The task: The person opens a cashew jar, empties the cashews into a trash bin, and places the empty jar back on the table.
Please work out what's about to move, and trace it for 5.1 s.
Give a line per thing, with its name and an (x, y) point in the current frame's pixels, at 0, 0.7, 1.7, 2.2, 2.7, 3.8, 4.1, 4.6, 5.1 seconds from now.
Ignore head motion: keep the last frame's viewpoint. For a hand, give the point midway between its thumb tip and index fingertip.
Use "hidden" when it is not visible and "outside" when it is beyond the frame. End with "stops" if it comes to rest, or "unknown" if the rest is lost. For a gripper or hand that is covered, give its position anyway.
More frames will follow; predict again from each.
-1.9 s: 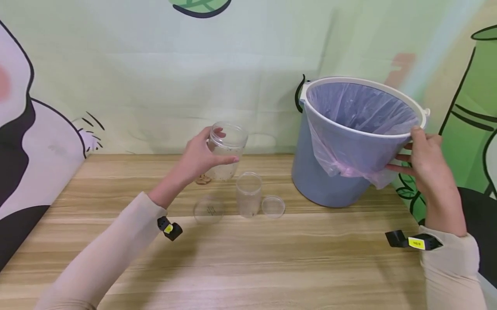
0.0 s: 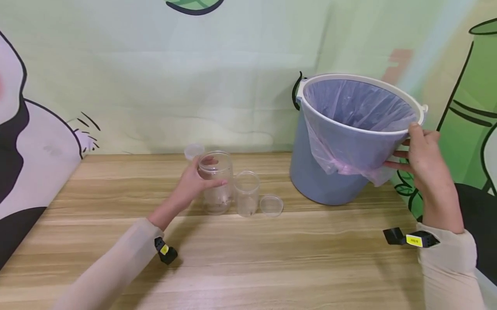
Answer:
large clear plastic jar: (217, 182) (229, 164) (211, 169) (223, 167) (224, 169) (217, 166) stops
left hand: (220, 167) (230, 158) (216, 161) (226, 160) (226, 161) (197, 186) (195, 190) (188, 193) (177, 188)
right hand: (395, 129) (395, 129) (395, 129) (394, 130) (397, 128) (271, 173) (257, 182) (241, 184) (221, 181)

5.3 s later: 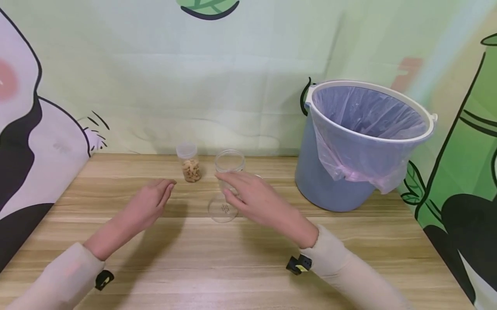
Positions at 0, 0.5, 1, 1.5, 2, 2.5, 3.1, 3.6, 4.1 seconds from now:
small clear cashew jar: (189, 167) (189, 167) (189, 167) (190, 168) (191, 170) (190, 172) (188, 184) (185, 198) (184, 203)
small translucent cashew jar lid: (186, 151) (186, 151) (186, 151) (187, 151) (186, 153) (186, 154) (184, 167) (178, 182) (178, 185)
left hand: (178, 183) (175, 169) (181, 158) (191, 157) (195, 158) (196, 161) (197, 180) (194, 196) (196, 204)
right hand: (219, 179) (203, 168) (199, 157) (192, 153) (188, 153) (191, 155) (186, 162) (182, 180) (181, 183)

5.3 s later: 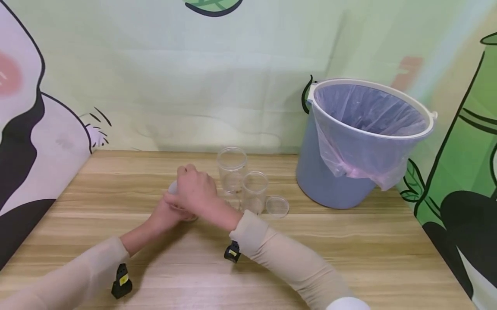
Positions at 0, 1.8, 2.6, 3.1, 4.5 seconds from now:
small clear cashew jar: (182, 205) (176, 210) (180, 212) (177, 211) (175, 213)
left hand: (196, 200) (190, 204) (194, 204) (191, 204) (189, 211)
right hand: (178, 184) (175, 189) stops

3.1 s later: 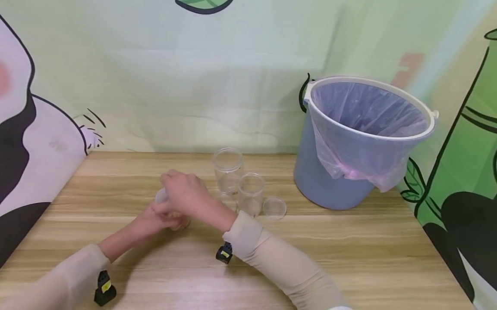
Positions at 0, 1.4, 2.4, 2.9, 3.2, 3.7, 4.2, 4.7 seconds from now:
small clear cashew jar: (172, 214) (170, 215) (162, 211) (158, 202) stops
small translucent cashew jar lid: (164, 196) (170, 194) (194, 198) (191, 205) stops
left hand: (187, 207) (185, 214) (178, 211) (175, 199) stops
right hand: (165, 194) (168, 194) (191, 196) (193, 202) stops

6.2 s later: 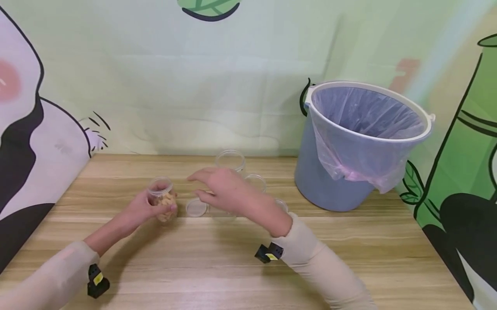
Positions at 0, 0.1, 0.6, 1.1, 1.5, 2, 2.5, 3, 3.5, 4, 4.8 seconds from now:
small clear cashew jar: (164, 201) (162, 195) (161, 185) (169, 179) (178, 176) (179, 166) (185, 163) (192, 161) (201, 158) (209, 156) (213, 151)
left hand: (178, 193) (177, 191) (178, 184) (187, 181) (193, 176) (191, 162) (196, 161) (204, 159) (211, 158) (218, 158) (219, 155)
right hand: (194, 182) (200, 181) (237, 171) (268, 168) (298, 165) (335, 157) (375, 151) (399, 142) (396, 138) stops

